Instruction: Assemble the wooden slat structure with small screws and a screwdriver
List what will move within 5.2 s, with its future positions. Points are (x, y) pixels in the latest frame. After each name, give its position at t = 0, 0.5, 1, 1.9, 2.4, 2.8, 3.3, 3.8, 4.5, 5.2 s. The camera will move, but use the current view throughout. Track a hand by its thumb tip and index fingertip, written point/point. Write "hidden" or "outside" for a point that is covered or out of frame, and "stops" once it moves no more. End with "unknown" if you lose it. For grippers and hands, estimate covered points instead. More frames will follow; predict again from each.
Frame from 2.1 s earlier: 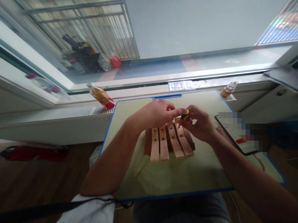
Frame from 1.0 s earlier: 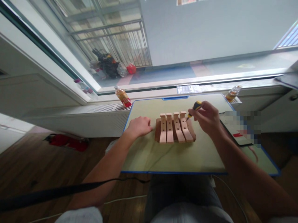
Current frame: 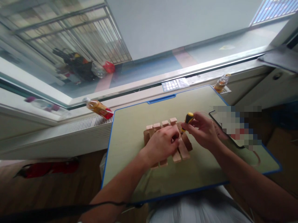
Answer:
yellow and black screwdriver: (188, 121) (188, 122) (192, 121) (190, 125) (188, 124) (189, 125) (184, 126) (180, 127) stops
left hand: (178, 139)/(180, 141) (178, 139)/(181, 141) (181, 138)/(183, 140) (181, 138)/(183, 140) (181, 139)/(182, 140) (180, 139)/(182, 139) (180, 139)/(181, 141) (180, 138)/(181, 141) (178, 137)/(183, 136) (183, 136)/(181, 140)
right hand: (182, 125)/(188, 125) (181, 126)/(189, 125) (186, 125)/(191, 124) (186, 129)/(188, 131) (184, 129)/(187, 130) (185, 130)/(186, 129) (180, 133)/(180, 131) (176, 135)/(179, 135) (172, 134)/(182, 131) (179, 130)/(173, 121)

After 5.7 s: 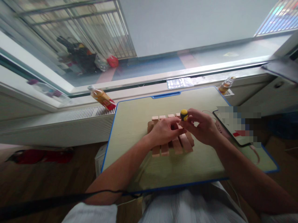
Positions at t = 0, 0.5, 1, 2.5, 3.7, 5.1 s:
yellow and black screwdriver: (184, 116) (188, 116) (190, 117) (188, 116) (190, 119) (185, 119)
left hand: (187, 130)/(183, 129) (185, 131)/(184, 131) (188, 131)/(186, 129) (195, 121)/(191, 116) (193, 122)/(190, 117) (187, 121)/(187, 117)
right hand: (181, 124)/(182, 120) (181, 126)/(185, 118) (183, 127)/(188, 121) (180, 127)/(186, 123) (181, 131)/(184, 123) (182, 130)/(181, 126)

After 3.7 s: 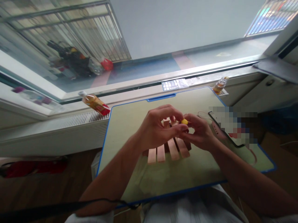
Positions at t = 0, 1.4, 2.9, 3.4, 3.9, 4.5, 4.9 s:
yellow and black screwdriver: (184, 123) (179, 124) (179, 123) (179, 124) (178, 124) (180, 125) (179, 127)
left hand: (188, 127)/(185, 122) (182, 126)/(182, 122) (182, 128)/(179, 123) (179, 128)/(184, 123) (180, 130)/(183, 122) (182, 129)/(179, 124) (179, 128)/(182, 124)

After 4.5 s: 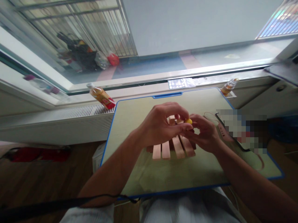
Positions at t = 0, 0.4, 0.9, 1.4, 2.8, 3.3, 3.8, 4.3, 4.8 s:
left hand: (191, 127)/(189, 121) (188, 126)/(192, 122) (192, 129)/(192, 120) (188, 126)/(190, 120) (185, 128)/(194, 122) (188, 127)/(183, 123) (184, 124)/(192, 123) (193, 128)/(183, 124) (189, 122)/(192, 120)

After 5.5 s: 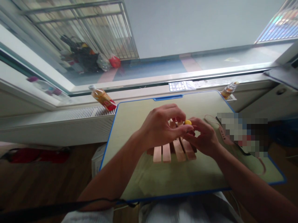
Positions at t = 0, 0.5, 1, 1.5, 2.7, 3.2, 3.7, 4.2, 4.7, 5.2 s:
yellow and black screwdriver: (188, 124) (187, 125) (185, 126) (188, 127) (184, 127) stops
left hand: (191, 126)/(185, 125) (186, 125)/(191, 124) (191, 133)/(186, 126) (191, 130)/(192, 127) (187, 131)/(185, 128) (183, 128)/(191, 128) (187, 133)/(189, 127) (185, 129)/(187, 127) (186, 134)/(185, 128) (185, 129)/(189, 129)

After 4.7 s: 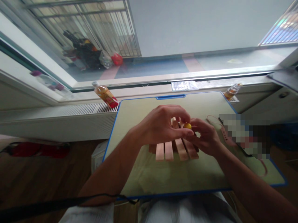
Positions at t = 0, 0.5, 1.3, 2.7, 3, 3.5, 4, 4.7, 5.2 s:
left hand: (190, 133)/(189, 126) (189, 128)/(194, 127) (192, 129)/(191, 127) (189, 129)/(198, 129) (198, 134)/(194, 125) (190, 125)/(180, 127) (185, 127)/(190, 129) (193, 129)/(182, 130) (185, 125)/(189, 128)

